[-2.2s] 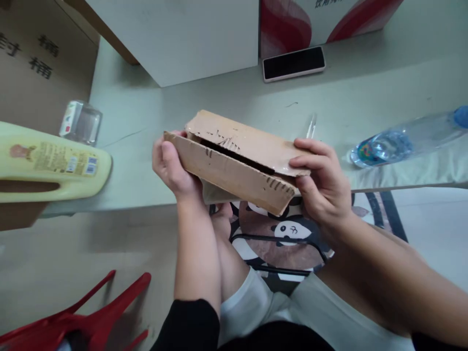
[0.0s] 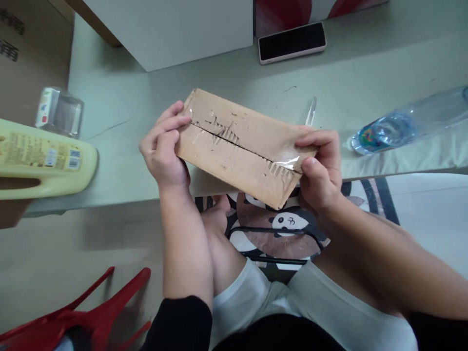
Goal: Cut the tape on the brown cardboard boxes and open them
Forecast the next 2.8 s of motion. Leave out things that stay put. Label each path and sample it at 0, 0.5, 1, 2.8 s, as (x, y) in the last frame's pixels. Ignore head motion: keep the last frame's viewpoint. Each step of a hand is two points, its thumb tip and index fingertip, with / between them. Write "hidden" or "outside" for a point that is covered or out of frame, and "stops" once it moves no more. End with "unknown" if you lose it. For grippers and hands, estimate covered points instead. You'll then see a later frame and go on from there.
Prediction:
brown cardboard box: (243, 148) (244, 145) (228, 112) (248, 129)
right hand: (303, 163)/(295, 147) (324, 131)/(301, 136) (286, 168)/(278, 126) (289, 172)/(278, 148)

